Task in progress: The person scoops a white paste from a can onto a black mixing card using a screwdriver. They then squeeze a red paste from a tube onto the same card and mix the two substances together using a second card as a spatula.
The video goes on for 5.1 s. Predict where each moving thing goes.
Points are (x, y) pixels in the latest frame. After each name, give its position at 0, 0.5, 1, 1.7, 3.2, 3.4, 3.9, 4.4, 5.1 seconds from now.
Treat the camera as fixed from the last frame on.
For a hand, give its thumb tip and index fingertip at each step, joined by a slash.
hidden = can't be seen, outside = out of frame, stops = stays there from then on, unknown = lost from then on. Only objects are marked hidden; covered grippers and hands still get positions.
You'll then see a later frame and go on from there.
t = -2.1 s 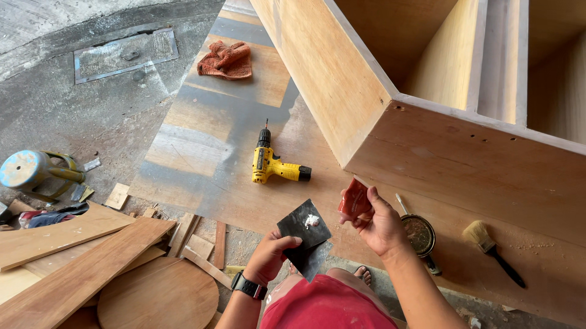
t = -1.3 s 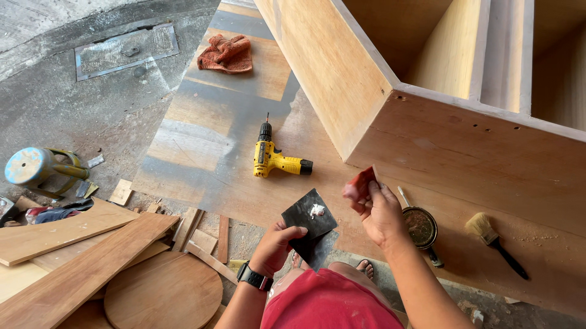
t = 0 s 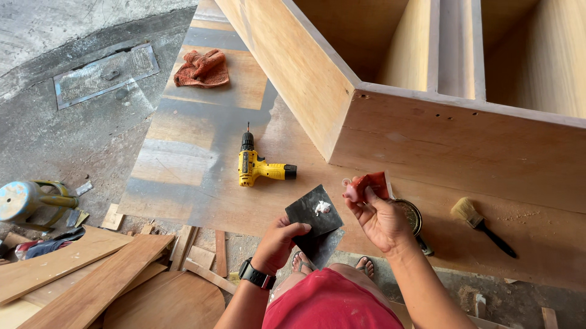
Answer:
black mixing card: (314, 213) (316, 208) (320, 208) (320, 206) (317, 204) (318, 204) (318, 203) stops
black mixing card: (321, 248) (325, 245) (326, 245) (327, 244) (324, 241) (325, 241) (324, 240) (325, 236) (325, 234)
left hand: (309, 229)/(311, 226) (311, 222)/(315, 217) (312, 216)/(319, 212) (314, 216)/(321, 212) (310, 213)/(316, 212) (311, 213)/(317, 211) (311, 211)/(319, 208) (312, 209)/(319, 208) (312, 207)/(321, 203)
right hand: (366, 189)/(358, 182) (370, 191)/(364, 184) (363, 192)/(350, 187) (362, 190)/(355, 189) (360, 184)/(353, 182) (358, 182)/(352, 181) (357, 180)/(350, 181) (356, 177)/(350, 186) (356, 174)/(346, 182)

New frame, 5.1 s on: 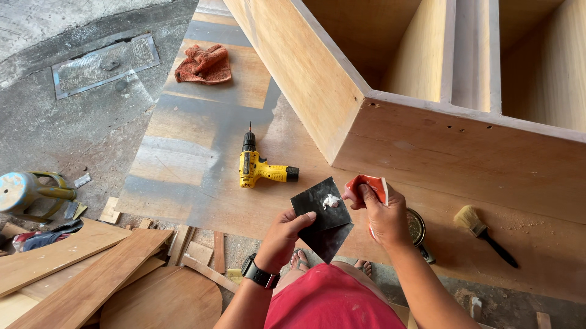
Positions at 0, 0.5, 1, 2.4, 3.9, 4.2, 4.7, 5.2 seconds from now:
red paste tube: (366, 189) (359, 187) (366, 187) (364, 182) (320, 195) stops
black mixing card: (321, 206) (323, 207) (324, 208) (320, 207) (300, 211) (289, 211) (302, 226) (324, 220)
black mixing card: (328, 242) (329, 244) (331, 245) (329, 245) (315, 236) (339, 218) (395, 204) (387, 231)
left hand: (315, 215)/(324, 211) (325, 211)/(322, 214) (328, 211)/(325, 215) (323, 213)/(323, 217) (294, 221)/(302, 222) (284, 222)/(287, 213) (296, 229)/(295, 225) (316, 225)/(320, 217)
right hand: (361, 183)/(351, 190) (354, 182)/(349, 183) (358, 180)/(353, 186) (359, 183)/(359, 181) (310, 256)/(303, 240) (345, 238)/(343, 241) (411, 221)/(414, 217) (395, 232)/(386, 202)

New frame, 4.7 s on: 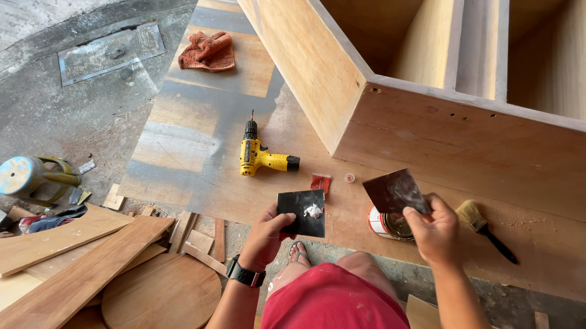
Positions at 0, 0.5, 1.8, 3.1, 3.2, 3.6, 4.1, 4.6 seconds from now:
black mixing card: (301, 213) (322, 208) (344, 214) (332, 218) (329, 218) (327, 220) (331, 223) (330, 224)
black mixing card: (395, 195) (385, 221) (398, 199) (352, 210) (352, 223) (358, 226) (361, 226) (363, 221)
left hand: (295, 216)/(294, 213) (315, 212)/(319, 204) (337, 212)/(339, 210) (322, 214)/(329, 217) (317, 213)/(324, 219) (316, 216)/(319, 220) (324, 218)/(326, 222) (324, 220)/(326, 225)
right hand: (410, 212)/(414, 208) (394, 221)/(386, 192) (406, 191)/(402, 170) (365, 214)/(353, 204) (370, 228)/(345, 211) (377, 245)/(353, 241) (381, 235)/(358, 242) (384, 234)/(360, 236)

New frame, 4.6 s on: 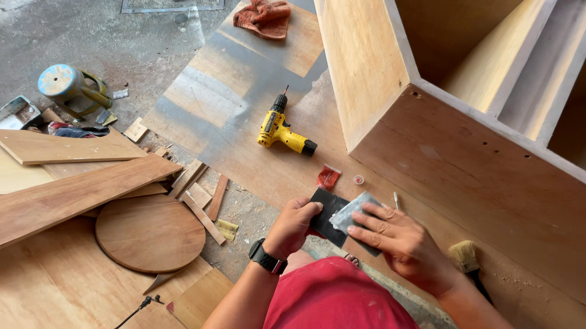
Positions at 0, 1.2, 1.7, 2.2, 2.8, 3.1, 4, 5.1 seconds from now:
black mixing card: (327, 214) (332, 222) (334, 218) (331, 201) (349, 195) (356, 199) (343, 211) (332, 211)
black mixing card: (359, 218) (365, 223) (369, 223) (373, 219) (373, 206) (386, 202) (406, 207) (376, 215)
left hand: (322, 208)/(322, 213) (332, 214)/(337, 219) (335, 208)/(340, 213) (328, 193)/(332, 197) (348, 198)/(349, 184) (353, 202)/(356, 185) (344, 207)/(342, 198) (329, 209)/(327, 203)
right hand: (375, 237)/(351, 230) (370, 216)/(368, 210) (372, 215)/(369, 205) (377, 213)/(369, 203) (389, 235)/(372, 212) (393, 227)/(386, 204) (421, 204)/(417, 176) (400, 241)/(366, 227)

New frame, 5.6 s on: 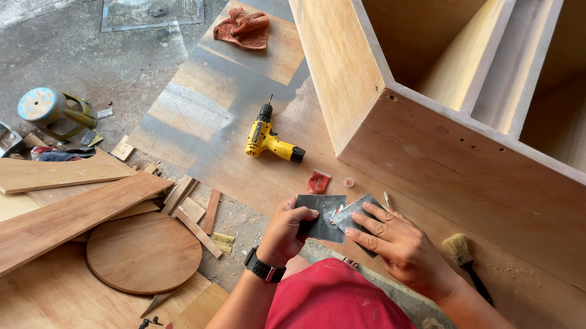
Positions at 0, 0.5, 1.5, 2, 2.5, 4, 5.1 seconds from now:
black mixing card: (321, 217) (320, 217) (319, 217) (319, 215) (323, 214) (330, 199) (321, 209)
black mixing card: (360, 219) (358, 220) (355, 214) (359, 213) (374, 208) (363, 200) (393, 207)
left hand: (316, 215)/(313, 210) (315, 215)/(312, 207) (313, 214)/(312, 207) (313, 212)/(309, 206) (320, 211)/(321, 206) (324, 197)/(325, 189) (315, 203)/(315, 195)
right hand: (373, 239)/(349, 231) (380, 239)/(347, 236) (369, 234)/(344, 230) (380, 233)/(351, 229) (385, 209)/(374, 198) (368, 226)/(359, 205) (403, 200)/(405, 174)

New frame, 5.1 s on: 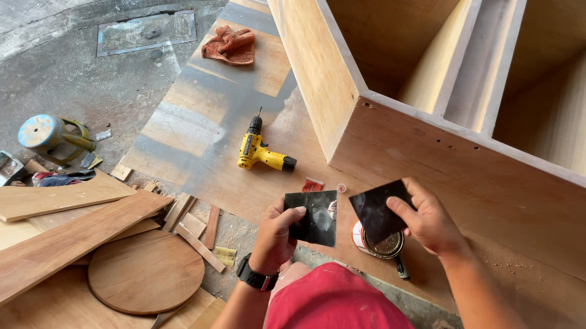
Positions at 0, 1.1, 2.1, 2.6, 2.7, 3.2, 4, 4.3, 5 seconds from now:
black mixing card: (382, 210) (343, 223) (341, 227) (343, 222) stops
left hand: (304, 212)/(304, 204) (303, 212)/(305, 204) (302, 220)/(301, 216) (304, 221)/(301, 218) (304, 219)/(300, 215) stops
right hand: (391, 203)/(392, 177) (361, 239)/(337, 226) (355, 248)/(330, 244) (356, 242)/(333, 237) (353, 241)/(333, 234) (362, 242)/(337, 238) (356, 241)/(333, 236) (353, 242)/(333, 235) (355, 239)/(334, 229)

